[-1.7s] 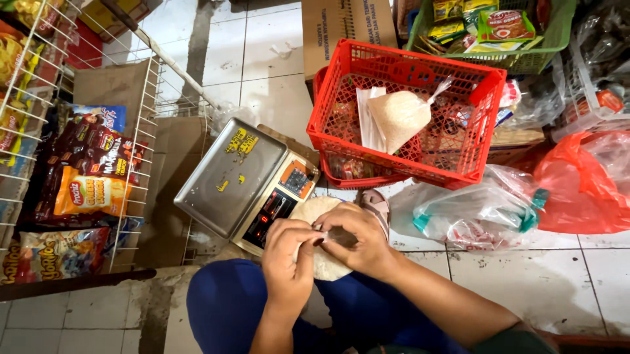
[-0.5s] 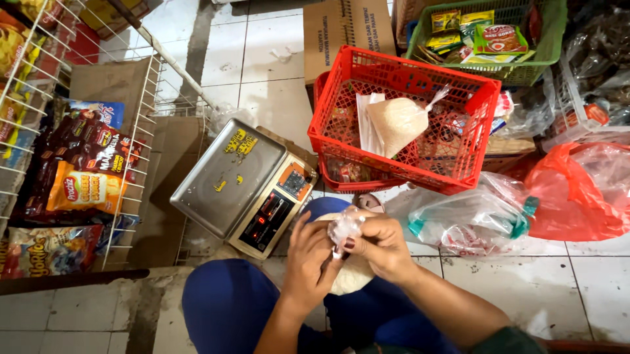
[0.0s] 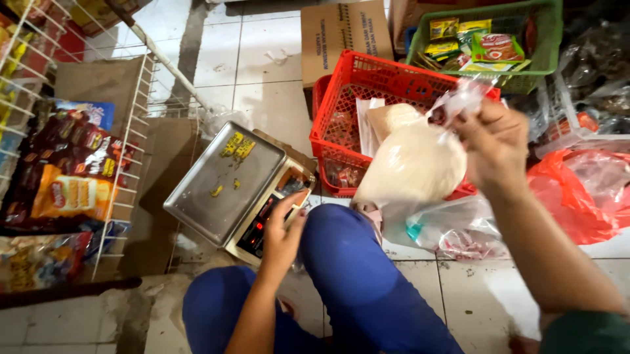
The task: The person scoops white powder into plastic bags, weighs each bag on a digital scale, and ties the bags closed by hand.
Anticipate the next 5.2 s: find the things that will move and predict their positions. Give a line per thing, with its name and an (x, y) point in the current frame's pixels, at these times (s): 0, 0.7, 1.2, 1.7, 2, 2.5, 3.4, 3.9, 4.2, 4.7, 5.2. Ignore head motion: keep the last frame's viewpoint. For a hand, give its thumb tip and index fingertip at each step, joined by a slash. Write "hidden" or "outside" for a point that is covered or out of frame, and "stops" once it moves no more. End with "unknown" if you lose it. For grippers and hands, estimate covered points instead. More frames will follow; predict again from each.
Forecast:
knotted bag of white powder: (413, 165) (428, 153) (426, 152) (427, 152) (423, 146) (425, 151) stops
red plastic basket: (379, 110) (379, 110) (393, 106) (393, 112) (388, 115) (392, 122) (394, 124) (394, 123) (394, 137) (400, 143) (402, 132)
stack of flat plastic bags: (367, 124) (367, 124) (367, 124) (367, 124) (367, 124) (367, 124) (354, 131) (333, 127) (335, 129) (342, 152) (330, 144)
left hand: (305, 211)/(303, 193) (344, 184)/(345, 168) (340, 163)/(338, 141) (335, 158)/(335, 145) (332, 164)/(332, 160) (345, 175)/(339, 165) (350, 175)/(341, 156) (333, 173)/(322, 150) (322, 198)/(308, 177) (321, 208)/(306, 195) (333, 200)/(308, 176)
right hand: (458, 121)/(451, 114) (436, 124)/(435, 129) (429, 128)/(427, 133) (441, 122)/(441, 127) (433, 108)/(432, 114) (395, 118)/(401, 105) (356, 132)/(360, 133) (346, 131)/(348, 124) (349, 128)/(353, 126) (355, 149)/(359, 146) (338, 150)/(343, 148)

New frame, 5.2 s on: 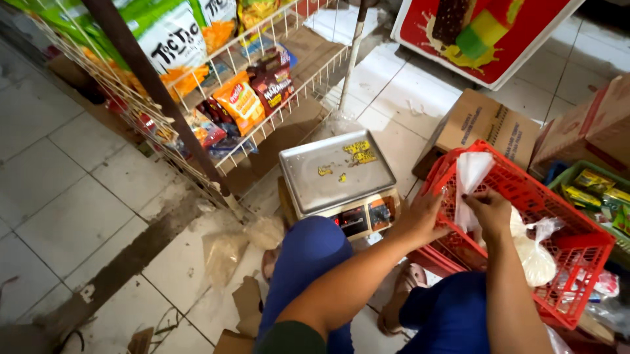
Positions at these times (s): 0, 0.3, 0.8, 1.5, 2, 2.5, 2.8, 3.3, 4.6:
stack of flat plastic bags: (470, 187) (474, 159) (486, 176) (475, 184) (459, 201) stops
empty clear plastic bag: hidden hidden (543, 157) (561, 155) (394, 156) (404, 148) (412, 148) (384, 194) (369, 161)
left hand: (449, 228)/(443, 195) (468, 200)/(462, 176) (455, 190)/(456, 186) (463, 181)/(454, 168) (384, 138)/(414, 152) (372, 143)/(380, 144) (375, 141)/(379, 144) (394, 158)/(394, 161) (311, 122)/(313, 122)
right hand: (467, 197)/(471, 198) (468, 182)/(470, 182) (553, 170)/(556, 178) (530, 176)/(553, 177) (422, 176)/(422, 164) (430, 168)/(429, 157) (426, 165)/(426, 152) (403, 163)/(401, 154) (454, 186)/(452, 183)

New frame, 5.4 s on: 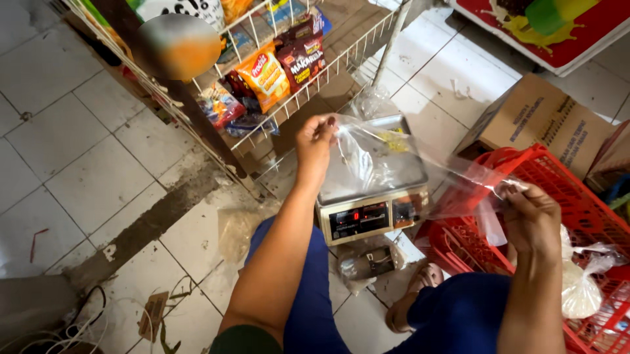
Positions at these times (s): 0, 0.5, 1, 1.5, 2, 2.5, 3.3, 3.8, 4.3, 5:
empty clear plastic bag: (408, 165) (410, 157) (400, 163) (403, 163) (429, 176) (437, 185) (402, 185) (408, 186) (417, 194) (417, 184)
left hand: (331, 121)/(335, 121) (327, 118)/(329, 119) (322, 116)/(321, 118) (326, 118)/(323, 123) (348, 130)/(342, 138) (405, 175)/(401, 171) (390, 158)/(393, 164) (385, 168)/(389, 162) (414, 191)/(405, 188) (402, 173)/(405, 174)
right hand: (515, 191)/(512, 188) (519, 190)/(519, 176) (492, 191)/(490, 185) (514, 186)/(515, 190) (524, 187)/(526, 188) (435, 189)/(436, 181) (425, 166)/(426, 160) (436, 173)/(428, 171) (439, 174)/(440, 173) (442, 183)/(447, 171)

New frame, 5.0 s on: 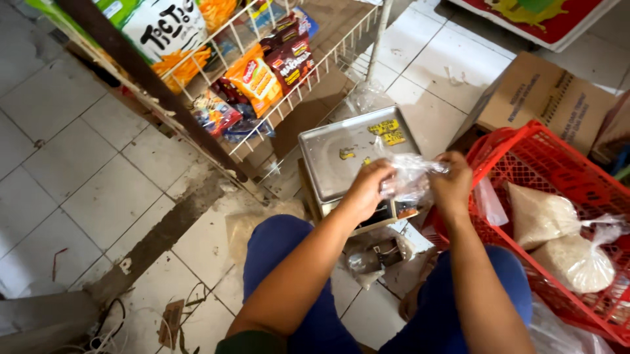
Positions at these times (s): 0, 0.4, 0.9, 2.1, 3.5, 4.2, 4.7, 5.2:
empty clear plastic bag: (408, 177) (430, 179) (415, 181) (409, 178) (421, 186) (410, 175) (408, 176) (393, 200)
left hand: (393, 168)/(396, 168) (411, 178)/(407, 173) (397, 182)/(394, 171) (399, 183)/(395, 167) (396, 187)/(392, 173) (389, 172)/(381, 161) (385, 171)/(383, 162) (395, 187)/(390, 172)
right hand: (433, 174)/(437, 161) (457, 178)/(464, 161) (446, 181)/(454, 161) (431, 187)/(437, 171) (448, 183)/(446, 163) (432, 181)/(442, 161) (400, 193)/(399, 181) (389, 229)/(403, 181)

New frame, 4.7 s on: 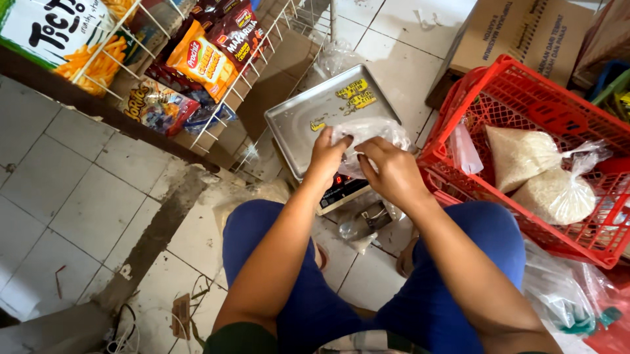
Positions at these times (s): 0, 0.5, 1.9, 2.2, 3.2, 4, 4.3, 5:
empty clear plastic bag: (372, 141) (362, 168) (368, 149) (368, 150) (319, 137) stops
metal scoop: (365, 219) (365, 219) (365, 219) (365, 219) (365, 219) (367, 224) (362, 231) (383, 217)
left hand: (350, 139)/(347, 130) (362, 154)/(356, 139) (336, 144)/(330, 135) (357, 153)/(343, 139) (323, 149)/(301, 142) (354, 239)/(331, 229) (344, 240)/(338, 240) (337, 225)/(338, 225)
right hand: (362, 160)/(359, 148) (361, 198)/(368, 147) (402, 144)/(402, 128) (389, 147)/(394, 131) (389, 147)/(396, 123) (383, 230)/(382, 224) (367, 233)/(372, 227) (395, 217)/(402, 221)

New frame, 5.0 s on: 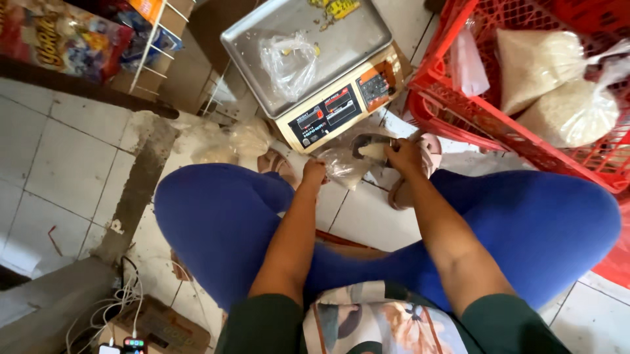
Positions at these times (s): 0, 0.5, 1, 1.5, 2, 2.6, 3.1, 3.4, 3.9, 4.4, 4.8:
empty clear plastic bag: (288, 65) (288, 65) (288, 65) (288, 65) (288, 65) (288, 65) (288, 65) (288, 61) (288, 55) (355, 128) (379, 144)
metal scoop: (372, 148) (358, 157) (380, 151) (389, 146) (366, 150) (511, 16) (477, 45) (475, 58) stops
open, partly filled bag of white powder: (344, 168) (349, 174) (350, 174) (348, 174) (354, 170) (371, 155) (368, 160) (285, 82) (175, 44) (217, 17) (295, 35)
left hand: (325, 161)/(326, 161) (336, 151)/(334, 155) (348, 154)/(350, 158) (341, 154)/(342, 157) (338, 146)/(341, 147) (357, 148)/(360, 154) (334, 104)/(338, 107) (253, 11)/(258, 8) outside/(189, 1) outside (249, 26)/(247, 25)
right hand: (385, 147)/(393, 150) (373, 156)/(382, 152) (360, 159)/(364, 154) (367, 151)/(369, 151) (380, 143)/(392, 139) (518, 33)/(519, 35) (484, 50)/(487, 63) (482, 38)/(483, 33) (292, 67)/(298, 49) (375, 105)/(376, 101) (404, 119)/(405, 110)

